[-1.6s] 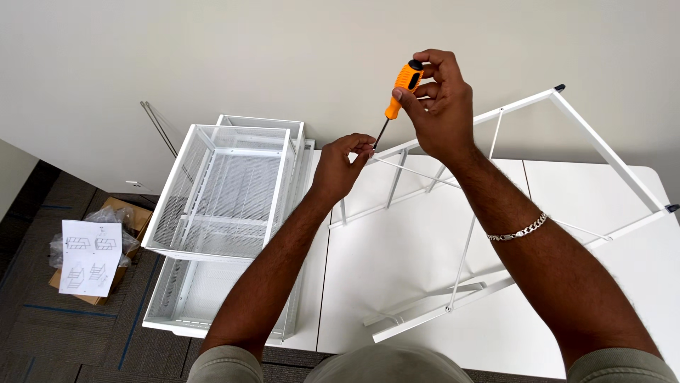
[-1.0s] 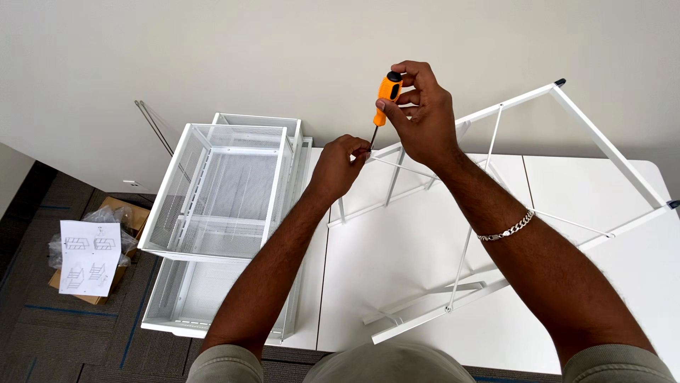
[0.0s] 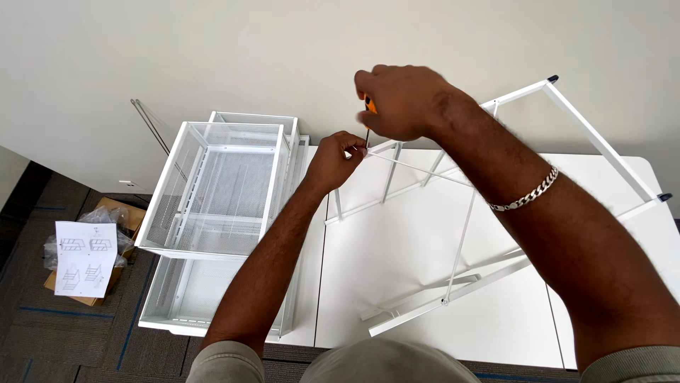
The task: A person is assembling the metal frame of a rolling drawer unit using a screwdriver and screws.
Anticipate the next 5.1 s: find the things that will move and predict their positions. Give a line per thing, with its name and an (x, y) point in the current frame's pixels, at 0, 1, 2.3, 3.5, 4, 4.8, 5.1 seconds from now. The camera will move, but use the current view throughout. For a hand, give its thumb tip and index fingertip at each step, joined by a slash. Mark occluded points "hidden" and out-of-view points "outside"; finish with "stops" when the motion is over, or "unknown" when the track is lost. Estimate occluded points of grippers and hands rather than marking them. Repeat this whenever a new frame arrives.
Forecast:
left hand: (360, 151)/(368, 150) (376, 123)/(365, 108) (371, 121)/(357, 97) (373, 122)/(359, 92) (369, 123)/(363, 95) (376, 124)/(363, 105) (375, 126)/(364, 107)
right hand: (359, 112)/(377, 103) (359, 100)/(374, 88) (352, 103)/(364, 90) (355, 106)/(371, 91) (362, 103)/(359, 86) (359, 101)/(376, 94) (366, 104)/(363, 96)

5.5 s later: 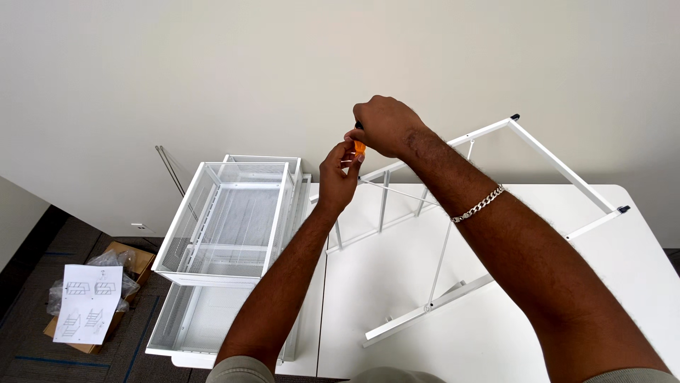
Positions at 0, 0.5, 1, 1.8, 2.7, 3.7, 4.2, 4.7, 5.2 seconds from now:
orange and black screwdriver: (359, 146) (359, 151) (359, 164) (359, 152) (362, 170) outside (602, 286) (596, 283) (611, 276)
left hand: (363, 157)/(358, 141) (372, 185)/(364, 166) (373, 183)/(364, 175) (371, 183)/(360, 166) (373, 183)/(363, 172) (428, 243)/(414, 212) (419, 308)/(412, 301) (407, 313)/(402, 305) (421, 309)/(418, 309)
right hand: (355, 135)/(364, 128) (349, 136)/(364, 129) (345, 129)/(361, 131) (342, 139)/(371, 137) (356, 129)/(365, 142) outside (598, 290)/(593, 289) (588, 289)/(590, 290) (599, 277)/(596, 279)

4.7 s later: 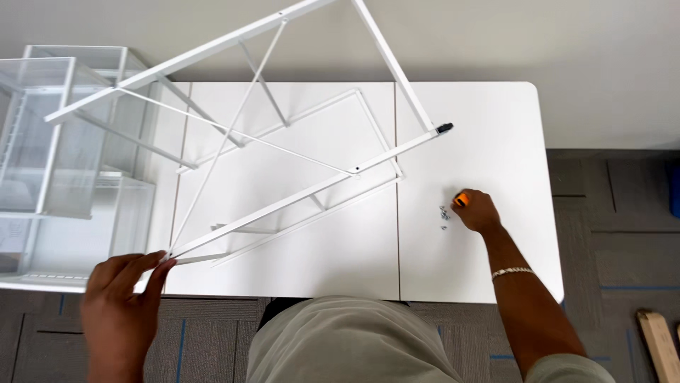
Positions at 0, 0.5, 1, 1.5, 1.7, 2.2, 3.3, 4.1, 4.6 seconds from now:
orange and black screwdriver: (461, 200) (468, 196) (450, 187) (447, 204) (467, 213) (456, 215) (410, 159) (398, 160) (391, 166)
small silver screw: hidden (453, 194) (428, 184) (429, 198) (449, 206) (437, 208) (376, 157) (368, 162) (362, 162)
left hand: (168, 263)/(159, 254) (178, 260)/(172, 260) (262, 185)/(245, 162) (292, 38)/(283, 19) (285, 33)/(286, 17) (285, 30)/(283, 21) (357, 169)/(366, 161) (358, 155)/(365, 157) (352, 156)/(357, 159)
right hand: (452, 206)/(454, 207) (456, 197)/(454, 198) (429, 192)/(432, 187) (426, 199)/(432, 194) (446, 210)/(446, 211) (438, 211)/(439, 211) (381, 164)/(378, 157) (376, 165)/(371, 161) (370, 164)/(365, 160)

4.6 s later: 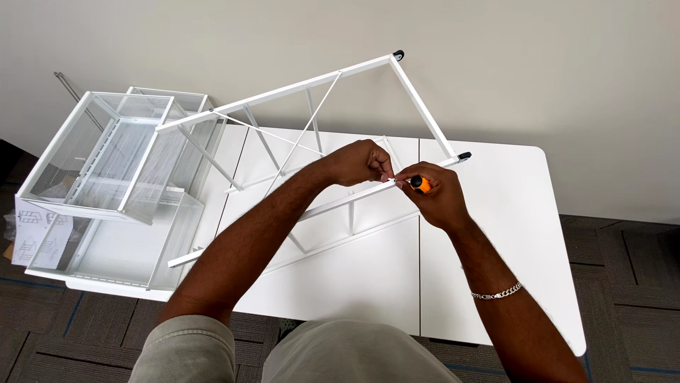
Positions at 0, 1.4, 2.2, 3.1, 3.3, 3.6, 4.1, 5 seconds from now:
orange and black screwdriver: (420, 184) (413, 186) (412, 184) (434, 138) (428, 137) (414, 138) (412, 134) (398, 134)
left hand: (386, 178)/(390, 181) (376, 181)/(381, 182) (386, 187)/(391, 180) (384, 185)/(390, 181) (384, 184)/(389, 181) (385, 183)/(389, 181) (385, 185)/(389, 181) (396, 172)/(388, 152)
right hand: (402, 183)/(399, 178) (397, 184)/(394, 182) (394, 185)/(392, 184) (468, 106)/(442, 122) (454, 109)/(429, 123) (433, 110)/(409, 128) (431, 109)/(403, 129) (375, 123)/(395, 116)

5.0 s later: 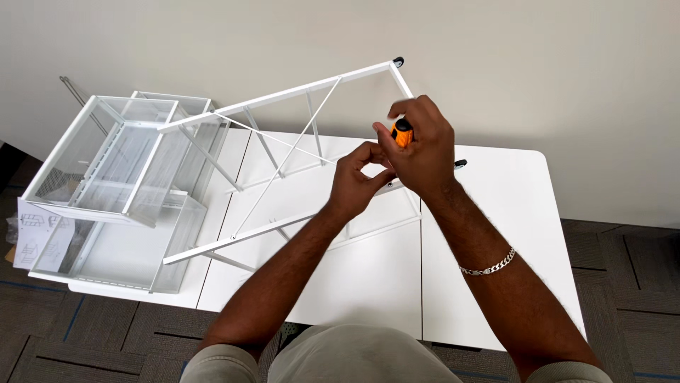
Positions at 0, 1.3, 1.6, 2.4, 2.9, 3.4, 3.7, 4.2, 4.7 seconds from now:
orange and black screwdriver: (402, 135) (403, 138) (392, 141) (396, 142) (400, 146) (390, 147) (399, 145) stops
left hand: (400, 173)/(392, 154) (407, 161)/(396, 141) (391, 149)/(401, 146) (400, 161)/(400, 132) (399, 164)/(402, 145) (389, 160)/(401, 145) (400, 164)/(387, 141) (402, 166)/(395, 139) (402, 165)/(396, 141)
right hand: (379, 125)/(399, 118) (383, 129)/(406, 120) (404, 129)/(389, 111) (395, 136)/(388, 113) (393, 141)/(400, 120) (399, 136)/(393, 114) (389, 139)/(409, 122) stops

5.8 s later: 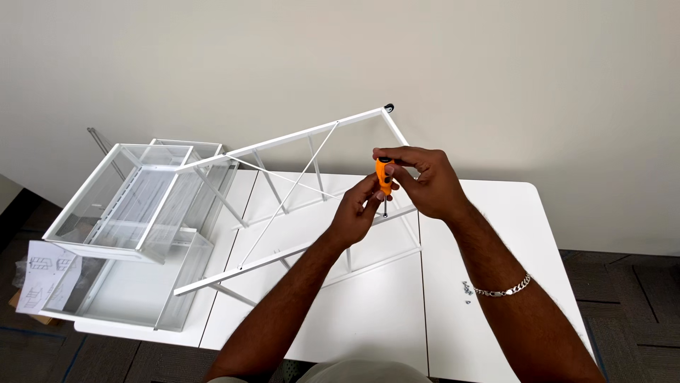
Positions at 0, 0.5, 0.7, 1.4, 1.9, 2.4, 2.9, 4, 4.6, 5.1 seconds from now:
orange and black screwdriver: (385, 178) (388, 180) (386, 180) (393, 180) (383, 179) (382, 178) (500, 163) (468, 302) (445, 285) (325, 257)
small silver screw: hidden hidden hidden hidden hidden hidden hidden hidden (433, 284) (301, 258)
left hand: (385, 190)/(394, 174) (390, 193)/(387, 178) (386, 193)/(389, 179) (389, 199)/(387, 185) (383, 193)/(383, 186) (383, 192)/(384, 186) (384, 205)/(393, 190) (380, 213)/(396, 201) (361, 203)/(375, 190) (234, 271)/(229, 245)
right hand: (390, 166)/(377, 152) (386, 168)/(386, 154) (387, 170)/(382, 154) (383, 164)/(402, 161) (388, 169)/(380, 154) (386, 172)/(382, 155) (496, 153)/(514, 128) (466, 308)/(466, 302) (438, 291)/(437, 289) (307, 260)/(302, 255)

